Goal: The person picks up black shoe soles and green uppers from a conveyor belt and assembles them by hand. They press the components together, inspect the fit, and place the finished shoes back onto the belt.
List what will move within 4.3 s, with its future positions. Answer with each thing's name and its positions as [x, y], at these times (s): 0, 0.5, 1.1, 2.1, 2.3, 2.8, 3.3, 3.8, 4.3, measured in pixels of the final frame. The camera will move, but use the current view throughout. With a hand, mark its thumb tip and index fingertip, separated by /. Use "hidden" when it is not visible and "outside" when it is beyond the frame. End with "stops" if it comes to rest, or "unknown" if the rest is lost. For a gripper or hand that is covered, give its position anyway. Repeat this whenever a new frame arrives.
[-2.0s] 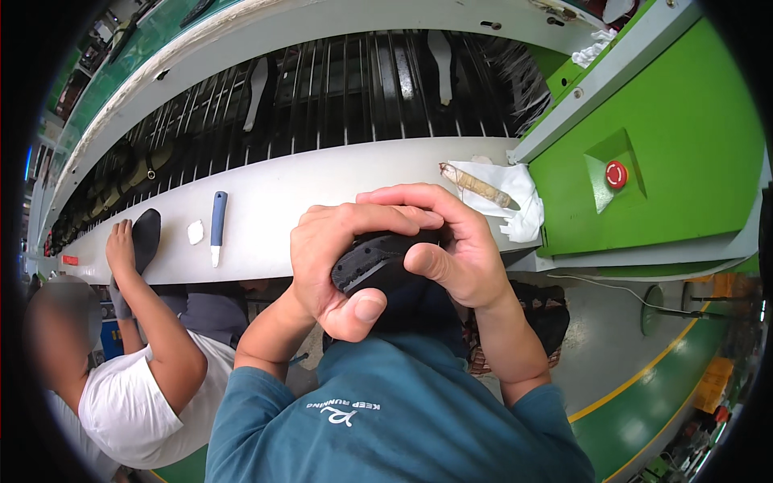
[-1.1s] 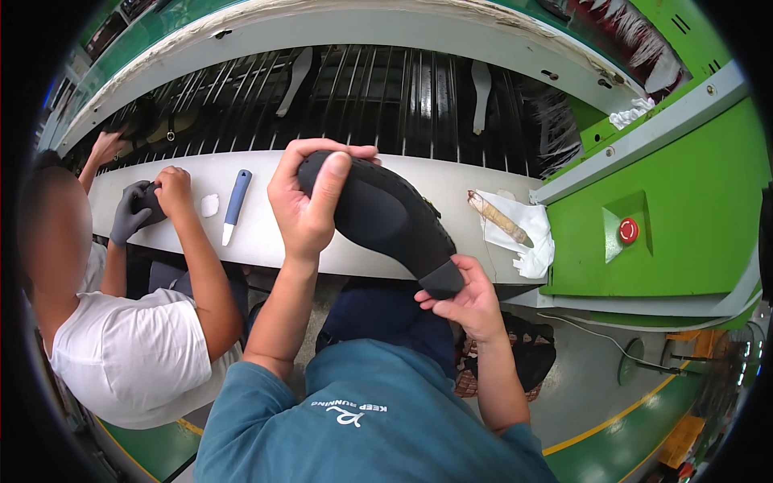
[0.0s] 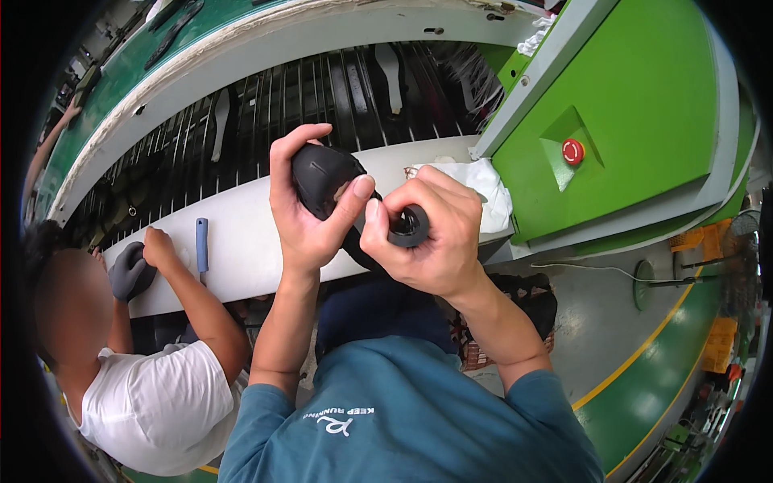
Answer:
black and green shoe with sole: [344, 203] [364, 262] [360, 279] [363, 280] [357, 283] [348, 286] [337, 267] [325, 254] [321, 260]
left hand: [370, 179]/[325, 128] [360, 224]/[349, 186] [275, 234]/[357, 212] [364, 271]/[357, 218] [351, 278]/[347, 221] [339, 287]/[336, 228] [316, 269]/[310, 206] [276, 284]/[263, 248] [284, 293]/[268, 264]
right hand: [369, 217]/[395, 211] [369, 249]/[374, 237] [372, 266]/[378, 263] [374, 281]/[386, 275] [364, 292]/[381, 280] [353, 292]/[369, 277] [334, 262]/[356, 242] [314, 269]/[318, 248] [309, 283]/[318, 274]

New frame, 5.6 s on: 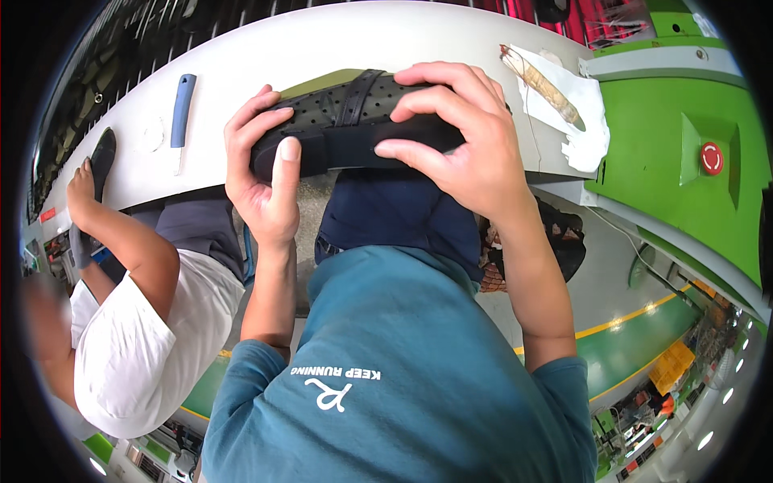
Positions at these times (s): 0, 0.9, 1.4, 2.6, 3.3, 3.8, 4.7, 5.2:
black and green shoe with sole: [362, 121] [381, 109] [420, 79] [413, 83] [416, 76] [436, 77] [404, 68] [436, 87]
left hand: [302, 139]/[284, 112] [326, 106]/[268, 71] [381, 155]/[349, 91] [391, 91]/[346, 76] [390, 86]/[336, 81] [390, 95]/[333, 84] [202, 40]/[273, 28] [138, 138]/[334, 5]
right hand: [390, 147]/[411, 120] [425, 116]/[432, 76] [416, 127]/[508, 46] [431, 105]/[461, 89] [422, 94]/[474, 72] [455, 106]/[481, 73] [457, 53]/[488, 38] [590, 156]/[577, 63]

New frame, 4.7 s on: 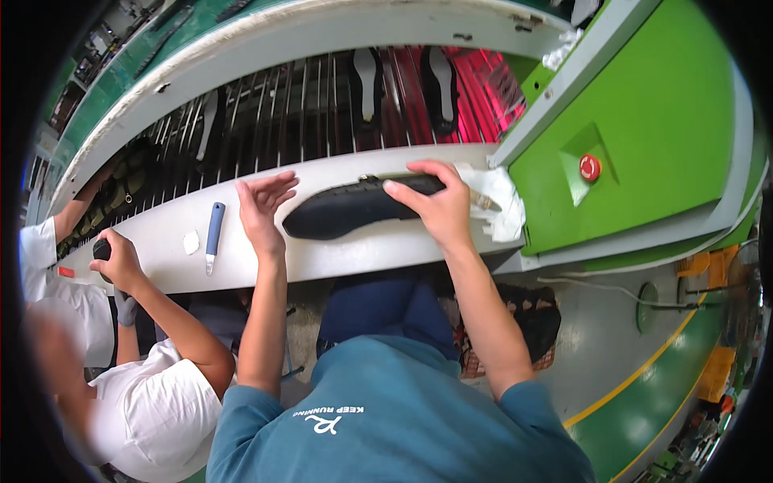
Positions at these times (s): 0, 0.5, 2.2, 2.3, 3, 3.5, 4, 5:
black and green shoe with sole: [360, 205] [338, 219] outside stops
black shoe sole: [237, 8] [237, 8] [237, 8] [237, 8] [306, 162] [405, 160] [441, 153] [444, 171]
black and green shoe upper: [365, 87] [365, 87] [365, 87] [365, 87] [365, 87] [365, 87] [342, 109] [344, 204]
left hand: [237, 182]/[280, 180] [231, 229]/[311, 182] [333, 155]/[329, 152] [333, 155]/[330, 153] [240, 134]/[313, 104] [368, 91]/[397, 113] [359, 70]/[341, 50] [380, 205]/[335, 164]
right hand: [390, 189]/[411, 171] [467, 224]/[464, 167] [184, 31]/outside [176, 42]/[202, 13] [370, 237]/[351, 162] [379, 220]/[413, 172] [399, 212]/[422, 175] [436, 202]/[438, 173]

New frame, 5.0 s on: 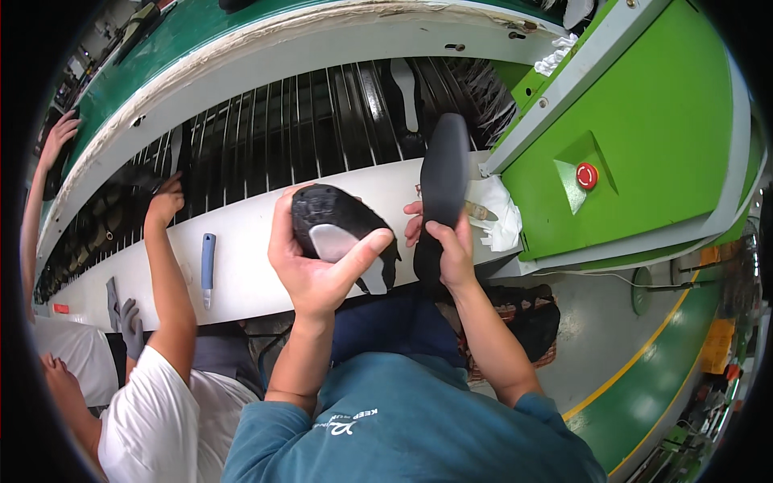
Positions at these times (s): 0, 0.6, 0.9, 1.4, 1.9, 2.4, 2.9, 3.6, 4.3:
black shoe sole: [442, 193] [449, 254] [408, 273] [375, 275] [378, 273] [374, 275] [376, 278] [425, 323] [408, 313]
black and green shoe upper: [344, 235] [368, 241] [351, 233] [361, 229] [361, 229] [361, 233] [365, 240] [385, 285] [381, 279]
left hand: [381, 233]/[330, 194] [347, 223]/[367, 189] [348, 224]/[367, 189] [231, 254]/[366, 188] [236, 247]/[367, 188] [321, 247]/[364, 191] [342, 252]/[369, 197] [399, 311]/[398, 254] [367, 322]/[372, 223]
right hand: [432, 217]/[431, 186] [456, 276]/[428, 256] [415, 295]/[409, 269] [387, 283]/[398, 294] [388, 280]/[397, 293] [386, 285]/[398, 294] [390, 288]/[396, 293] [398, 309]/[416, 314] [380, 305]/[413, 292]

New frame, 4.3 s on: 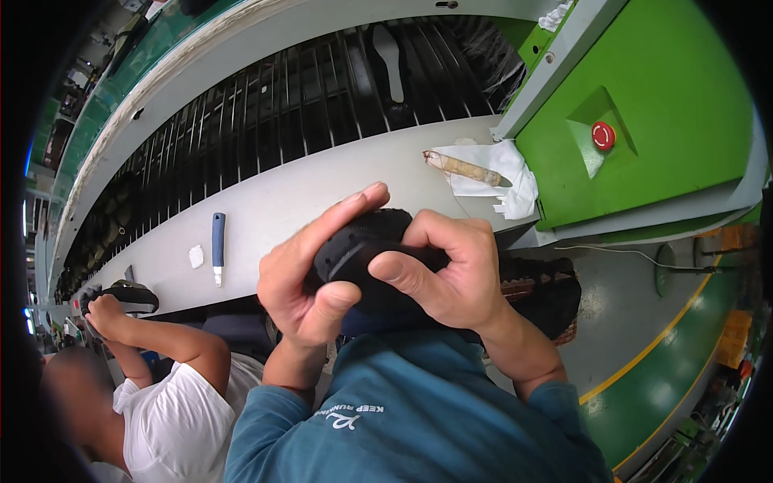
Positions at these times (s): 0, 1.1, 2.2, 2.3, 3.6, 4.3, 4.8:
black shoe sole: [377, 278] [350, 212] [343, 308] [345, 308] [359, 218] [386, 228] [382, 224]
black and green shoe upper: [366, 244] [347, 198] [335, 268] [336, 268] [343, 195] [332, 185] [327, 178]
left hand: [339, 289]/[358, 185] [281, 197]/[329, 141] [330, 283]/[319, 247] [335, 281]/[325, 245] [279, 264]/[278, 247] [374, 177]/[310, 117] [300, 161]/[296, 105]
right hand: [363, 272]/[406, 258] [351, 199]/[375, 192] [341, 292]/[383, 276] [345, 291]/[386, 276] [410, 205]/[409, 166] [375, 239]/[408, 197] [351, 217]/[386, 166]

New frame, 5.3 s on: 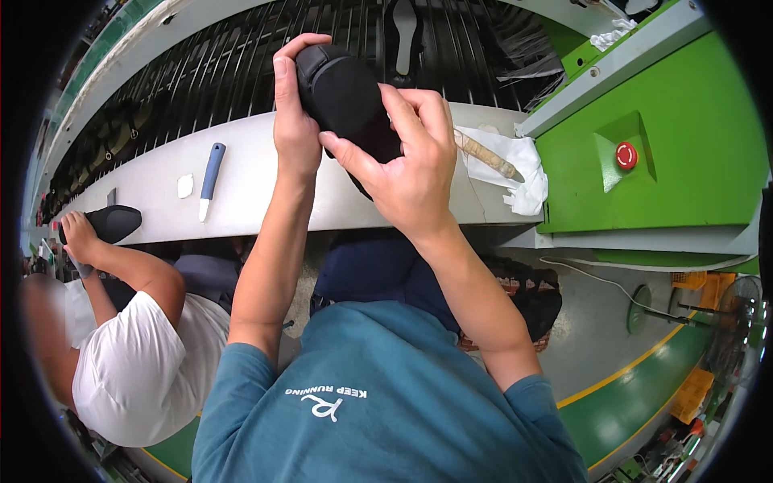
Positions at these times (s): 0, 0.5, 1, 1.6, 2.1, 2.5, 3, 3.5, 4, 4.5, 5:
black shoe sole: [360, 121] [354, 120] [357, 125] [354, 128] [367, 168] [382, 167] [382, 172] [364, 184] [338, 157] [302, 165] [319, 222]
black and green shoe upper: [348, 103] [341, 106] [340, 110] [340, 113] [347, 144] [365, 143] [371, 139] [359, 142] [322, 130] [281, 150] [311, 208]
left hand: [275, 60]/[325, 40] [278, 64]/[325, 44] [345, 85]/[323, 49] [334, 98]/[316, 53] [321, 121]/[310, 68] [360, 112]/[340, 55] [392, 120]/[376, 50] [394, 145]/[387, 71] [336, 115]/[311, 61] [266, 126]/[250, 92] [273, 234]/[258, 201]
right hand: [332, 143]/[382, 90] [332, 140]/[374, 91] [336, 152]/[374, 99] [338, 162]/[371, 102] [346, 128]/[353, 98] [377, 112]/[375, 79] [401, 114]/[400, 85] [395, 136]/[401, 106] [353, 126]/[367, 80] [284, 130]/[288, 112] [286, 225]/[289, 213]

